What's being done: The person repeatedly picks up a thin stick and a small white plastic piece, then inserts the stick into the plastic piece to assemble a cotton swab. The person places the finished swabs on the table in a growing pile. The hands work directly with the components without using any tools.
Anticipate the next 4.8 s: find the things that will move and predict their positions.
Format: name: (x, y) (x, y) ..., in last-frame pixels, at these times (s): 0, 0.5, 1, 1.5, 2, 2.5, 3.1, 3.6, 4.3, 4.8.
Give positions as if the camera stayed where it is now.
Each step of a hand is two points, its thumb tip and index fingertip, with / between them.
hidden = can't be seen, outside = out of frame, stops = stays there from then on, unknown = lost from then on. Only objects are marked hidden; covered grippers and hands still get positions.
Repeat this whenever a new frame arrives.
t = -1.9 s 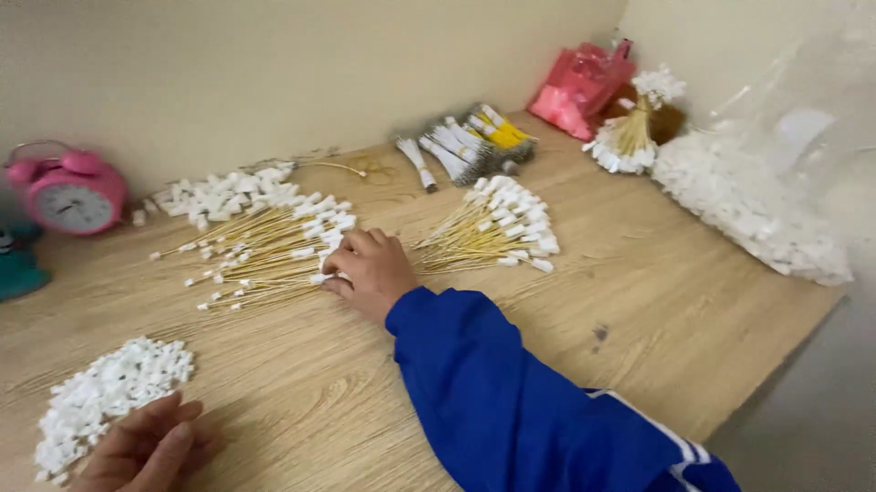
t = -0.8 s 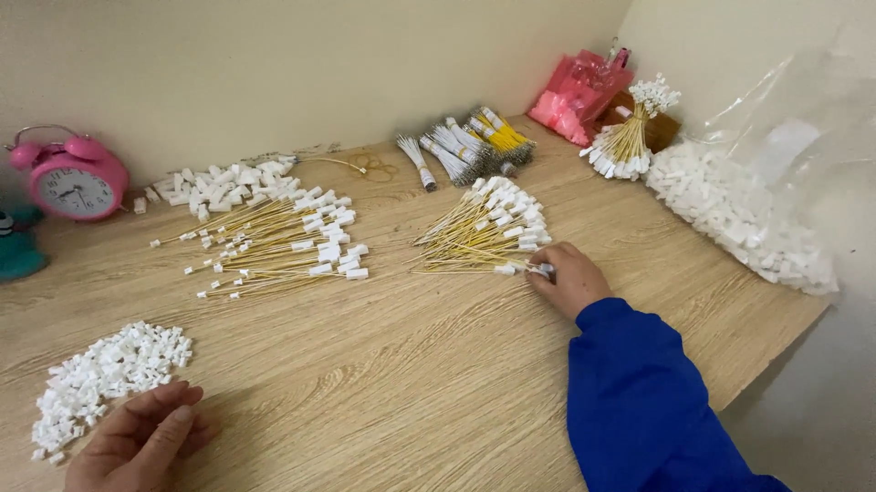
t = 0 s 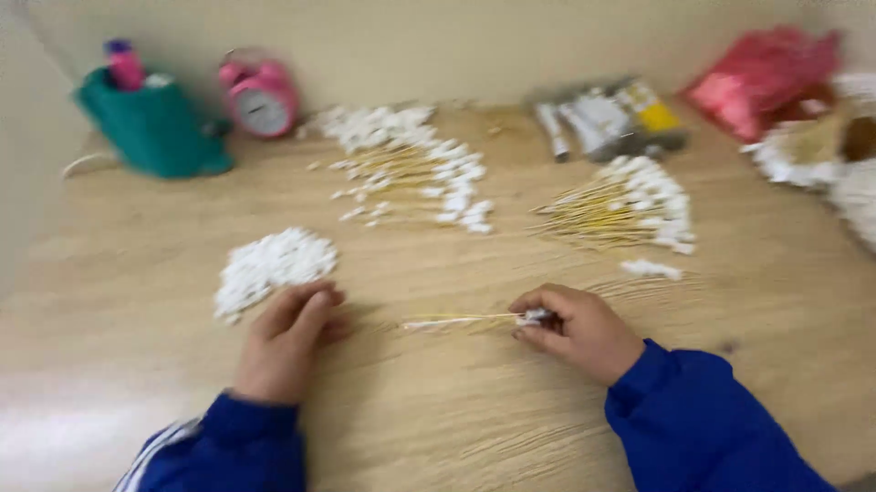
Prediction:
yellow and white wire with white plug: (476, 317) (416, 324) (397, 286) (407, 280) (403, 294) (380, 305) (366, 302) (373, 293) (372, 294) (366, 294)
yellow and white wire with white plug: (472, 324) (388, 352) stops
left hand: (328, 297)/(336, 289) (332, 302)/(340, 293) (318, 292)/(343, 297) (340, 315)/(342, 298) (337, 311)/(341, 304) (348, 309)/(350, 301) (337, 307)/(336, 293) (324, 271)/(322, 262) (326, 282)/(321, 283) (335, 279)/(327, 277)
right hand: (520, 333)/(514, 311) (463, 319)/(447, 305) (447, 276)/(429, 258) (448, 276)/(434, 235) (447, 295)/(426, 253) (391, 303)/(381, 285) (359, 298)/(358, 302) (367, 287)/(364, 287) stops

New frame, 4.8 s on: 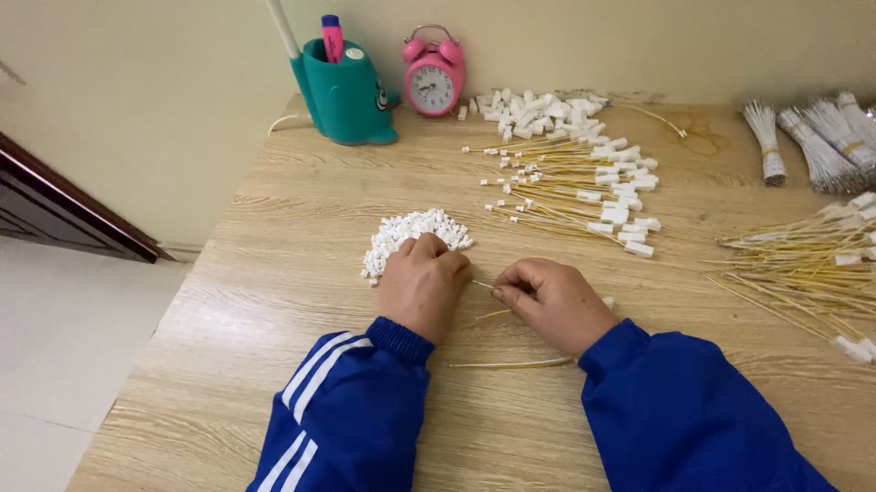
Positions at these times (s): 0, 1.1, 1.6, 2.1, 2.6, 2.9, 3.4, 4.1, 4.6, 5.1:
yellow and white wire with white plug: (498, 291) (518, 289) (523, 289) (525, 288) (524, 291) (523, 291) (521, 295) (500, 273) (506, 279) (507, 283)
left hand: (470, 268)/(462, 265) (473, 285)/(480, 278) (467, 276)/(479, 279) (470, 283)/(481, 284) (472, 284)/(483, 289) (475, 286)/(484, 291) (479, 289)/(480, 283) (457, 275)/(458, 265) (469, 286)/(470, 271) (468, 288)/(471, 271)

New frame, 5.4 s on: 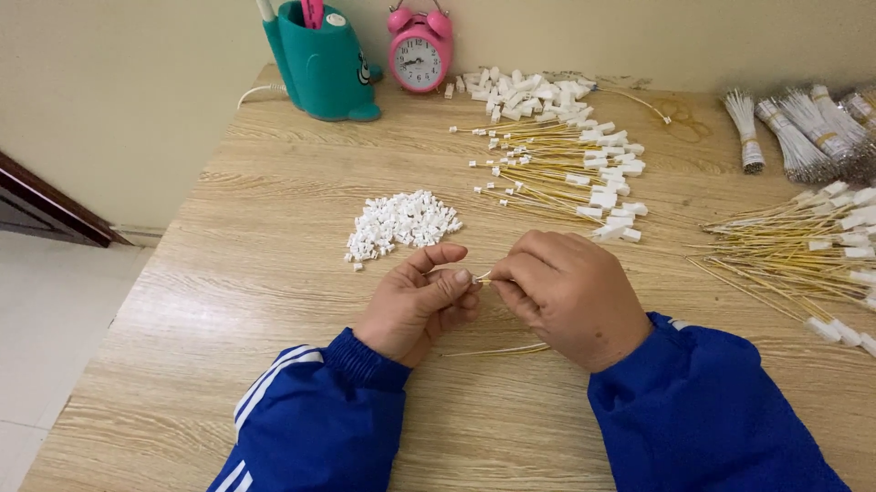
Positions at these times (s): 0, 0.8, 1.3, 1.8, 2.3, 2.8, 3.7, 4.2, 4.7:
yellow and white wire with white plug: (504, 271) (508, 275) (551, 242) (574, 238) stops
yellow and white wire with white plug: (511, 350) (511, 350) (511, 350) (511, 350) (531, 335) (523, 288) (520, 294) (503, 282) (505, 282)
small white plastic connector: (475, 280) (476, 279) (502, 245) (512, 242) stops
left hand: (465, 275)/(462, 257) (467, 275)/(461, 256) (430, 245)/(425, 225) (423, 243)/(423, 230) (457, 265)/(464, 257) (455, 257)/(480, 286) (468, 289)/(470, 299) (472, 289)/(475, 299) (434, 252)/(441, 240)
right hand: (502, 268)/(503, 280) (490, 274)/(496, 283) (522, 250)/(522, 246) (507, 335)/(511, 320) (570, 343)/(577, 322) (595, 299)/(597, 291) (564, 302)/(565, 287) (483, 285)/(481, 286) (484, 288)/(484, 288)

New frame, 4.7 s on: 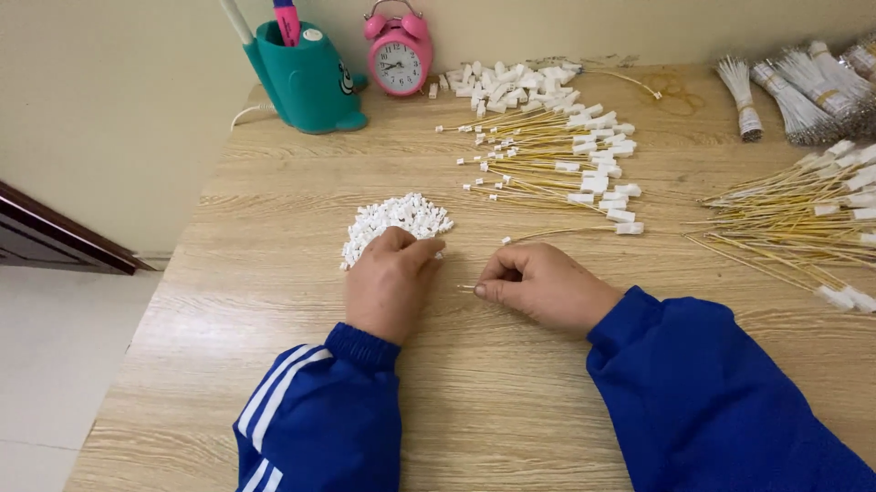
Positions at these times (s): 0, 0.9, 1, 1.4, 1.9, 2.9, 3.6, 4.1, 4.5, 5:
yellow and white wire with white plug: (493, 287) (499, 289) (499, 289) (497, 286) (495, 288) (497, 288) (501, 288) (504, 290) (509, 292) (511, 294)
left hand: (431, 258)/(437, 245) (463, 279)/(464, 268) (464, 278)/(467, 268) (470, 280)/(473, 269) (470, 277)/(472, 265) (469, 278)/(471, 266) (474, 285)/(471, 268) (475, 289)/(470, 267) (481, 296)/(472, 272) (481, 296)/(472, 270)
right hand: (482, 290)/(483, 290) (494, 289)/(496, 291) (495, 291)/(497, 292) (493, 286)/(494, 287) (495, 290)/(499, 298) (503, 285)/(503, 291) (502, 284)/(506, 291) (503, 287)/(504, 292) (501, 293)/(509, 299) (499, 296)/(509, 302)

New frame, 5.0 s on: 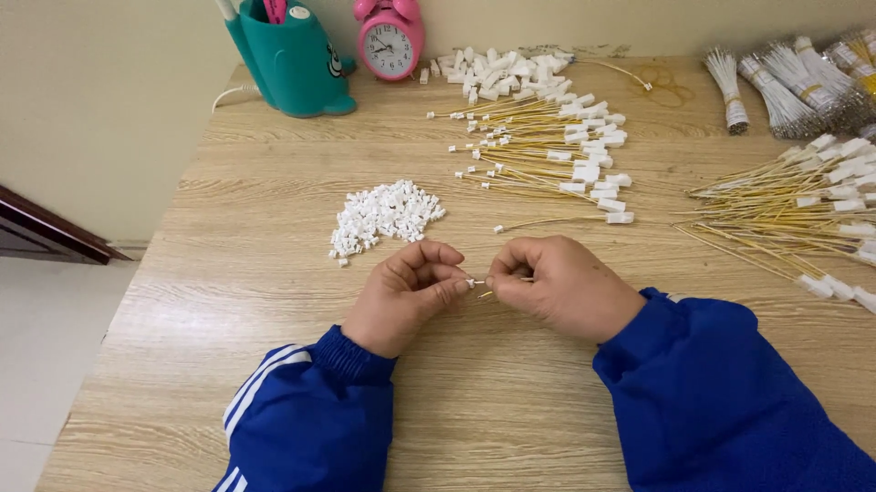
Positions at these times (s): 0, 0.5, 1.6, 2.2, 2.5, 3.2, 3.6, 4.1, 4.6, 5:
yellow and white wire with white plug: (500, 282) (497, 279) (492, 262) (495, 263) (495, 263) (498, 266) (502, 268) (501, 266) (504, 266) (512, 259)
small white plastic connector: (469, 283) (472, 279) (460, 265) (467, 272) (467, 272) (470, 277) (473, 281) (473, 276) (464, 271) (468, 269)
left hand: (468, 286)/(459, 259) (468, 281)/(459, 257) (451, 264)/(443, 250) (458, 272)/(449, 257) (459, 272)/(450, 256) (462, 277)/(453, 260) (469, 282)/(458, 262) (471, 278)/(459, 260) (460, 271)/(463, 259) (465, 273)/(467, 259)
right hand: (487, 285)/(496, 291) (485, 278)/(486, 283) (479, 283)/(500, 278) (487, 262)/(499, 267) (487, 265)/(496, 268) (488, 267)/(499, 274) (484, 274)/(499, 277) (480, 270)/(495, 269) (478, 267)/(489, 269) (477, 266)/(481, 267)

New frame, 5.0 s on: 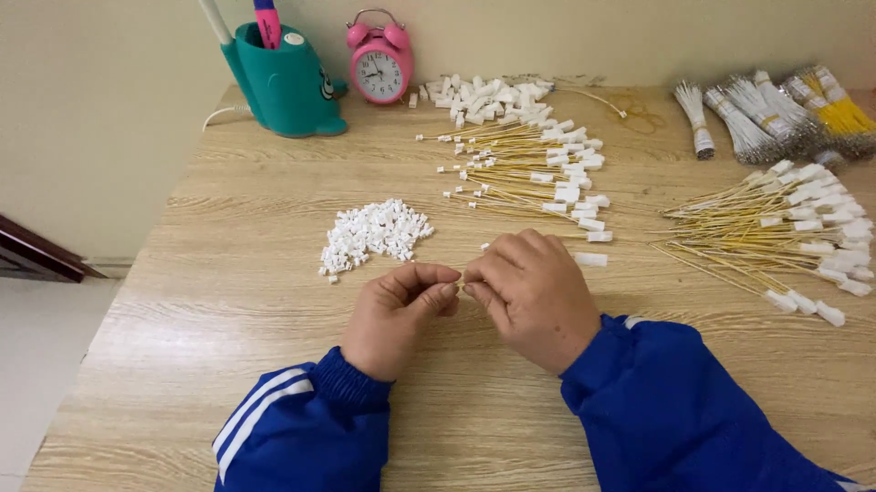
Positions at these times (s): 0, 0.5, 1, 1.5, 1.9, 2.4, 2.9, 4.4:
yellow and white wire with white plug: (500, 275) (488, 269) (480, 278) (487, 277) (548, 241) (567, 236) stops
small white plastic connector: (457, 284) (448, 281) (450, 277) (453, 275) (499, 246) (513, 240) stops
few yellow wires with white plugs: (753, 283) (753, 283) (753, 283) (753, 283) (753, 283) (742, 278) (733, 274) (738, 270)
left hand: (454, 288)/(457, 275) (444, 278)/(447, 269) (445, 277)/(450, 270) (447, 276)/(450, 267) (362, 240)/(362, 221) (364, 246)/(367, 228) (397, 256)/(403, 249) (397, 263)/(404, 249)
right hand: (466, 282)/(470, 282) (465, 276)/(471, 274) (463, 276)/(461, 278) (464, 271)/(462, 273) (518, 238)/(515, 229) (703, 196)/(690, 183) (766, 306)/(784, 284) (759, 290)/(748, 265)

